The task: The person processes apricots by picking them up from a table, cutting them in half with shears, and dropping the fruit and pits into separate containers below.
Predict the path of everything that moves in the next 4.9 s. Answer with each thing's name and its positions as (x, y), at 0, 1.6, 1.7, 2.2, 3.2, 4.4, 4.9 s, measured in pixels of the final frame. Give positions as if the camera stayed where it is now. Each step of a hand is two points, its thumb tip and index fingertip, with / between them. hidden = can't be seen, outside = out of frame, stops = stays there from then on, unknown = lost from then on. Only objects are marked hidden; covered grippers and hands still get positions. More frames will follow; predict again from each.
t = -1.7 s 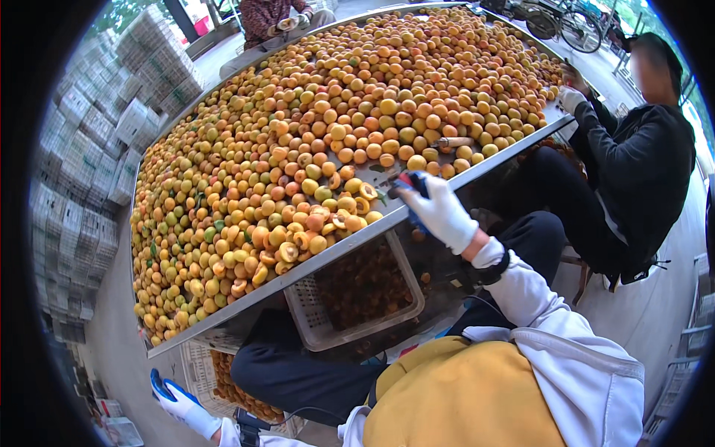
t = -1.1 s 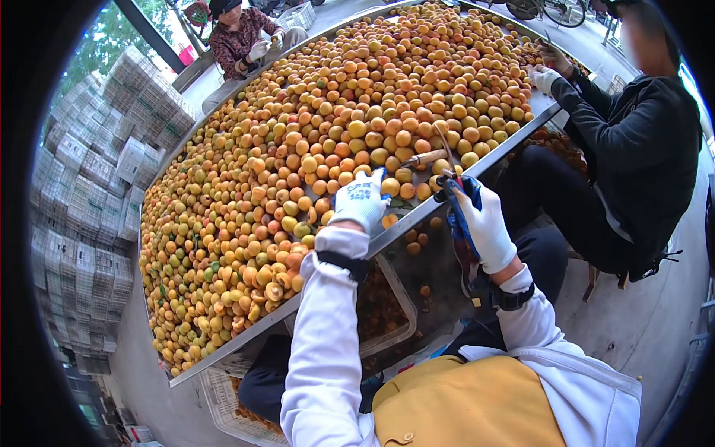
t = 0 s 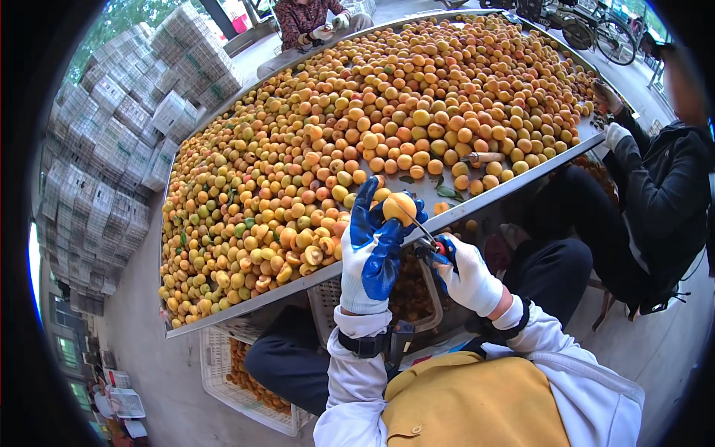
curved knife with red and black handle: (433, 241) (454, 242) (453, 241) (459, 244) (465, 238) (456, 241) (450, 242)
large yellow-orange apricot: (399, 209) (435, 227) (436, 226) (441, 227) (453, 223) (446, 224) (431, 219)
left hand: (394, 219)/(379, 182) (445, 249)/(432, 209) (443, 247)/(432, 209) (451, 250)/(432, 204) (460, 243)/(448, 203) (445, 225)/(447, 207) (438, 234)/(415, 165)
right hand: (432, 262)/(428, 248) (442, 264)/(440, 249) (443, 263)/(441, 248) (445, 266)/(443, 252) (450, 262)/(450, 243) (446, 261)/(439, 260) (446, 261)/(445, 258)

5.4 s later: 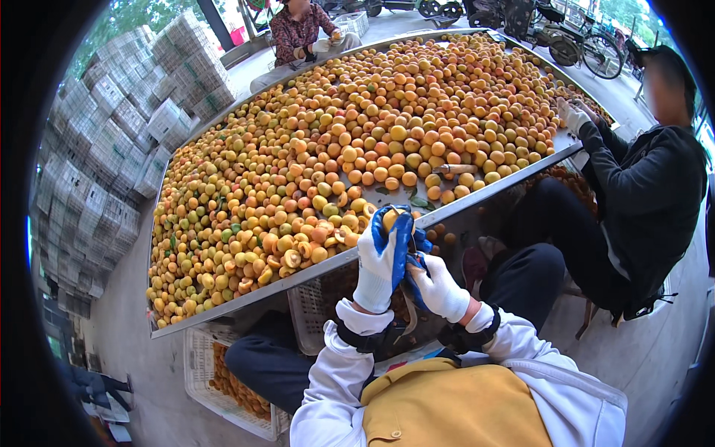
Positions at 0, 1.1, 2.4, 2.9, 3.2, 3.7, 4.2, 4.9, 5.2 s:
curved knife with red and black handle: (412, 253) (423, 201) (412, 206) (343, 206) (439, 166) (485, 175) (424, 215) (414, 241) (419, 232)
large yellow-orange apricot: (394, 221) (408, 240) (385, 246) hidden hidden hidden hidden hidden hidden
small orange apricot: (409, 179) (409, 179) (409, 179) (409, 179) (409, 179) (401, 185) (389, 194) (383, 226) (381, 227)
left hand: (404, 220)/(405, 213) (421, 250)/(398, 216) (350, 241)/(384, 231) (175, 330)/(171, 326) (220, 271)/(200, 249) (403, 186)/(401, 177) (388, 207)/(390, 184) (384, 236)/(384, 217) (388, 232)/(384, 210)
right hand: (407, 264)/(399, 268) (414, 218)/(401, 216) (406, 208)/(400, 222) (339, 211)/(347, 214) (430, 172)/(429, 182) (483, 181)/(480, 184) (428, 228)/(428, 223) (407, 252)/(400, 244) (416, 246)/(409, 235)

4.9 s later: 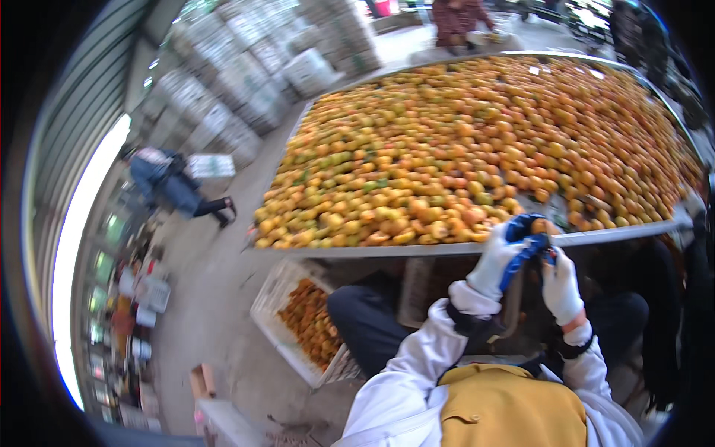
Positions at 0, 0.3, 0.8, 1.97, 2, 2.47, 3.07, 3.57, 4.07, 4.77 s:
curved knife with red and black handle: (550, 253) (551, 246) (551, 239) (552, 236) (553, 237) (563, 231) (394, 215) (616, 221) (602, 233) (541, 252)
small orange apricot: (541, 228) (537, 228) (537, 226) (536, 260) (535, 260) (545, 252) (369, 232) hidden hidden hidden
left hand: (537, 237)/(539, 220) (539, 235)/(539, 215) (544, 233)/(540, 220) (542, 272)/(540, 245) (542, 273)/(541, 248) (515, 224)/(525, 229) (503, 237)/(494, 208) (522, 197)/(526, 175) (529, 196)/(532, 173) (520, 220)/(524, 199)
right hand: (541, 260)/(538, 251) (544, 258)/(542, 246) (546, 259)/(547, 246) (548, 251)/(540, 249) (548, 251)/(539, 250) (558, 242)/(544, 251) (389, 225)/(396, 221) (602, 228)/(593, 224) (596, 237)/(589, 237) (533, 267)/(534, 254)

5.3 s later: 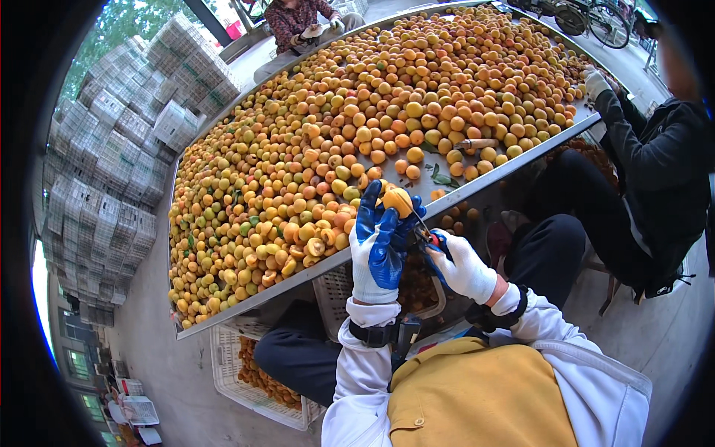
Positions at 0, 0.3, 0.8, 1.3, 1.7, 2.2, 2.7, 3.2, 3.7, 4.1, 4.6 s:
curved knife with red and black handle: (429, 235) (429, 237) (428, 228) (438, 227) (433, 232) (452, 200) (458, 197) (350, 189) (429, 181) (501, 168) (480, 179)
orange apricot: (397, 202) (400, 204) (411, 202) (426, 204) (423, 208) (435, 228) (433, 226) (336, 217) hidden hidden hidden
yellow apricot: (414, 155) (414, 155) (414, 155) (414, 155) (414, 155) (414, 155) (414, 155) (414, 155) (414, 155) (420, 160) (426, 166)
left hand: (391, 210)/(382, 182) (398, 214)/(379, 182) (405, 212)/(398, 186) (416, 206)/(428, 201) (421, 204)/(427, 203) (442, 233)/(428, 212) (404, 219)/(415, 212) (365, 224)/(341, 204) (396, 174)/(376, 160) (412, 157)/(405, 153) (425, 166)/(418, 149)
right hand: (426, 252)/(425, 246) (428, 254)/(426, 249) (423, 243)/(420, 234) (430, 239)/(430, 233) (434, 239)/(427, 254) (455, 209)/(440, 219) (451, 217)/(435, 219) (348, 207)/(343, 216) (416, 191)/(412, 190) (499, 178)/(488, 172) (477, 191)/(466, 189)

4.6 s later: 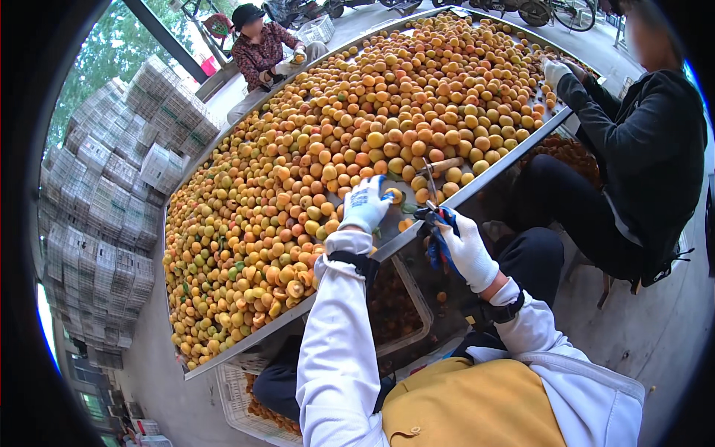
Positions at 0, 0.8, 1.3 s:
curved knife with red and black handle: (438, 209) (419, 236) (404, 266)
yellow apricot: (393, 196) (370, 222) (359, 249)
left hand: (391, 196)/(383, 180) (376, 235)/(367, 202) (370, 259)/(357, 231)
right hand: (436, 222)/(426, 221) (423, 251)/(415, 245) (407, 279)/(403, 276)

